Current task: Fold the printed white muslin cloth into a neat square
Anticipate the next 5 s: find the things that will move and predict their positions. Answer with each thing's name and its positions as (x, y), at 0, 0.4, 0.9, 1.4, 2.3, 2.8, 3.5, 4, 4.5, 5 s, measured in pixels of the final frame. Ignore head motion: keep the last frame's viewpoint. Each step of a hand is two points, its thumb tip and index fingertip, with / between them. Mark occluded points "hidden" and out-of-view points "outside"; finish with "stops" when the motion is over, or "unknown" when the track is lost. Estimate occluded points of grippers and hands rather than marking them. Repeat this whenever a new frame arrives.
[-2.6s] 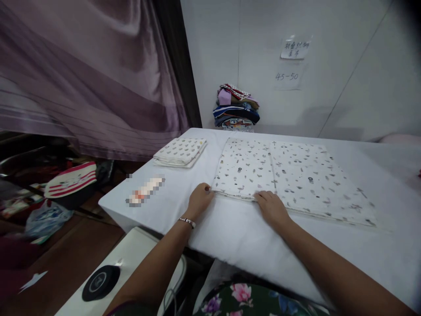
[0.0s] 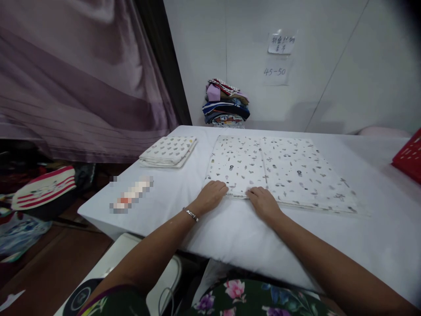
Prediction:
left hand: (222, 192)/(226, 195) (227, 193)/(229, 196) (223, 195)/(229, 194) (234, 194)/(238, 196) (239, 196)/(239, 198) (215, 195)/(217, 196) (203, 195)/(207, 192) (205, 193)/(206, 191) (206, 192)/(208, 190) (201, 194)/(208, 194)

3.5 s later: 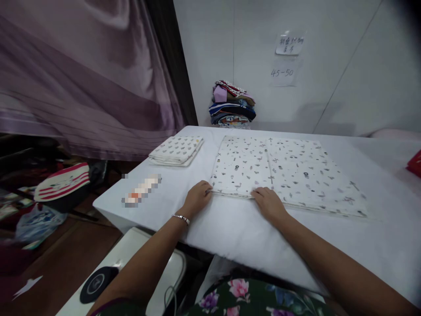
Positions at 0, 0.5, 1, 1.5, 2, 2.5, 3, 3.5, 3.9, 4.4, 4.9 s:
white printed muslin cloth: (276, 170) (276, 170) (276, 170) (276, 170) (275, 169) (271, 167) stops
left hand: (209, 193)/(213, 190) (211, 192)/(212, 190) (212, 190)/(214, 188) (207, 192)/(214, 192) (213, 191)/(219, 188) (216, 193)/(218, 194) (210, 193)/(216, 190) (211, 179)/(210, 178) (214, 172)/(210, 170) stops
right hand: (257, 197)/(251, 195) (256, 197)/(251, 195) (257, 197)/(251, 195) (257, 197)/(251, 195) (256, 197)/(250, 195) (253, 196)/(250, 194) (253, 197)/(249, 196) (264, 192)/(257, 181) (265, 192)/(262, 181) (268, 188)/(264, 176) (266, 185)/(265, 175)

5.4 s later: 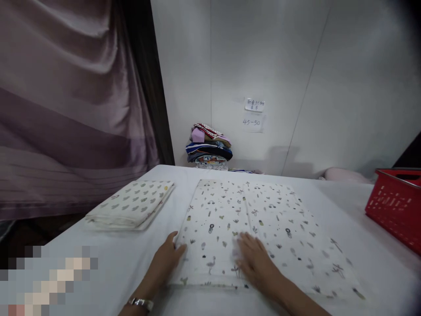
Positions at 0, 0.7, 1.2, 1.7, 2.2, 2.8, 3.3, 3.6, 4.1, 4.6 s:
white printed muslin cloth: (253, 225) (251, 225) (250, 227) (265, 221) (293, 230) (290, 220) (295, 223) (296, 223) (294, 226) (291, 228)
left hand: (183, 242)/(177, 233) (194, 224)/(184, 218) (200, 194)/(198, 198) (232, 172)/(231, 173) (285, 190)/(281, 186) (297, 284)/(301, 270) (281, 272)/(291, 271) (280, 267)/(284, 271) (279, 277)/(284, 280) (273, 279)/(275, 266)
right hand: (238, 263)/(235, 241) (200, 248)/(193, 234) (212, 243)/(210, 241) (263, 238)/(260, 232) (353, 261)/(346, 256) (347, 261)/(350, 270) (357, 261)/(358, 270) (361, 272)/(365, 283) (361, 279)/(370, 288) (361, 282)/(365, 286)

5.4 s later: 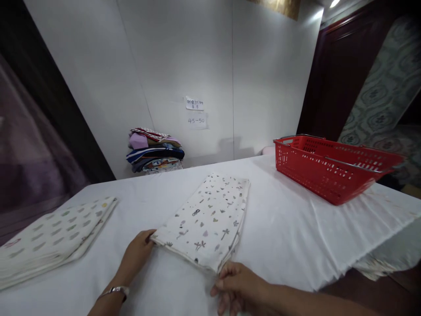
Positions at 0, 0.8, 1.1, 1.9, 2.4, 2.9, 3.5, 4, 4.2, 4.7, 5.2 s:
white printed muslin cloth: (210, 214) (209, 214) (204, 217) (197, 224) (200, 215) (207, 201) (199, 200) stops
left hand: (151, 237)/(156, 232) (202, 271)/(220, 258) (202, 276)/(209, 265) (148, 219)/(138, 221) (158, 196)/(153, 198) (173, 195)/(170, 191) (235, 208)/(236, 202) (247, 200)/(246, 198) (245, 197)/(246, 197) (242, 197)/(245, 193) (242, 196)/(245, 193)
right hand: (217, 287)/(220, 281) (252, 186)/(252, 187) (245, 181)/(246, 181) (223, 182)/(225, 175) (227, 173)/(227, 170) (238, 178)/(238, 175) (256, 199)/(254, 196) (254, 202)/(251, 201) (253, 202)/(250, 200) (251, 200)/(248, 199) (252, 197)/(251, 201)

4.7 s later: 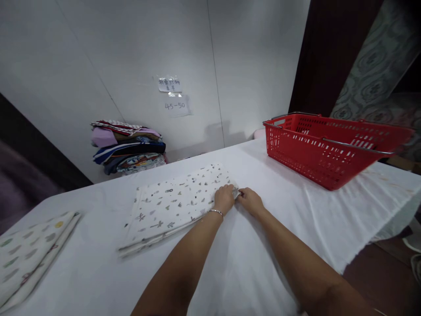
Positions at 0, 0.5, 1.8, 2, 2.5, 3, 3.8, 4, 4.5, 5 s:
white printed muslin cloth: (180, 204) (179, 203) (179, 203) (179, 203) (179, 204) (180, 203) (188, 200) (192, 198) (197, 197) (196, 198)
left hand: (230, 194)/(233, 189) (230, 193)/(233, 188) (230, 192)/(233, 192) (229, 191)/(232, 191) (230, 191)/(232, 191) (231, 194)/(233, 195) (227, 202)/(230, 197) (214, 209)/(218, 203) (148, 241)/(154, 232) (140, 251)/(148, 243)
right hand: (240, 197)/(237, 195) (241, 193)/(240, 197) (242, 195)/(241, 196) (241, 196)/(240, 192) (239, 194)/(241, 190) (238, 193)/(241, 189) (240, 192)/(241, 189) (241, 193)/(242, 189) (242, 194)/(244, 190) (245, 193)/(246, 189)

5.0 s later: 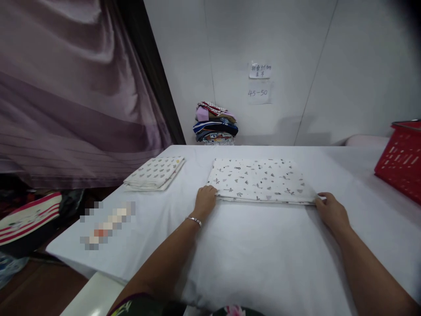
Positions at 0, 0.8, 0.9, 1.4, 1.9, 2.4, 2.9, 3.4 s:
white printed muslin cloth: (258, 180) (257, 179) (257, 181) (259, 192) (253, 193) (255, 195) stops
left hand: (213, 196)/(218, 194) (209, 197)/(218, 193) (208, 198)/(217, 195) (207, 201)/(212, 194) (226, 180)/(222, 172) (231, 172)/(227, 165) unknown
right hand: (316, 200)/(318, 196) (317, 199)/(317, 196) (321, 204)/(321, 200) (326, 221)/(326, 214) (273, 184)/(278, 175) (272, 177)/(278, 169) (265, 174)/(269, 168) unknown

